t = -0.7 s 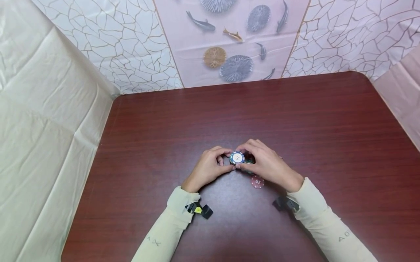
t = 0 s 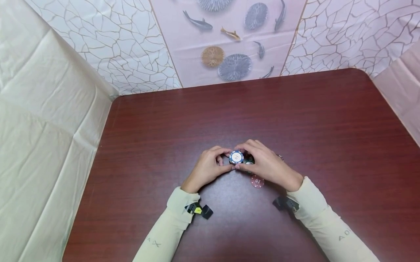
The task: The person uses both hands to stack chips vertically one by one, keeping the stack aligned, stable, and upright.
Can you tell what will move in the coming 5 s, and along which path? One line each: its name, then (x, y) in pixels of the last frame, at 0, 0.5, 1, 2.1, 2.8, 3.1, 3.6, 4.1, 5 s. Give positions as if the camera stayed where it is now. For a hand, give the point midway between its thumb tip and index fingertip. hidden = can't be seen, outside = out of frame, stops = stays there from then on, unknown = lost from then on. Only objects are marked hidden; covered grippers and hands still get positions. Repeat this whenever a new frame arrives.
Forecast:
black and white poker chip: hidden hidden (277, 161) (276, 161) (276, 162) (274, 159) (261, 159) (247, 158) (237, 157)
right hand: (239, 158) (251, 157) (267, 160) (277, 161) (276, 162) (275, 158) (262, 159) (249, 159) (240, 157)

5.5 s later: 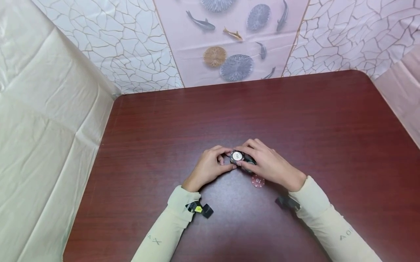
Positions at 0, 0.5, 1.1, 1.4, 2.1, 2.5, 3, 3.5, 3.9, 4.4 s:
red poker chip: (264, 165) (264, 165) (264, 165) (265, 165) (264, 166) (265, 167) (265, 163) (258, 161) (247, 159) (239, 157)
right hand: (239, 156) (251, 150) (269, 158) (268, 164) (266, 165) (267, 166) (266, 163) (259, 162) (249, 160) (242, 157)

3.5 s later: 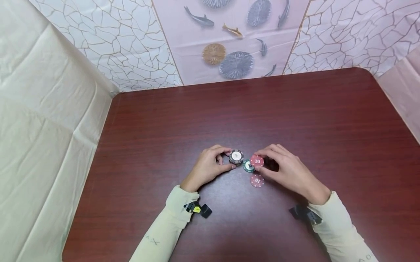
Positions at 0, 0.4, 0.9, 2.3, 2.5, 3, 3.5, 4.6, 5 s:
red poker chip: (257, 161) (246, 159) (239, 156) stops
right hand: (259, 161) (248, 159) (241, 157) (253, 161) (256, 169) (259, 179) (260, 180) (260, 180) (257, 174)

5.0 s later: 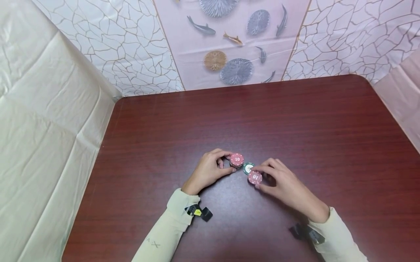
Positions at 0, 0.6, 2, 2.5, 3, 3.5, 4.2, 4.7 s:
red poker chip: (255, 177) (245, 163) (237, 158) stops
right hand: (257, 177) (248, 163) (239, 159) (249, 156) (253, 166) (252, 168) stops

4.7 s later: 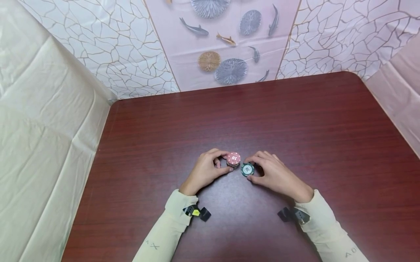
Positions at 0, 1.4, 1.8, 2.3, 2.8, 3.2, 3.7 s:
green and white poker chip: (247, 170) (245, 162) (239, 158) (236, 157) stops
right hand: (251, 169) (248, 162) (241, 158) (238, 158) (237, 158) stops

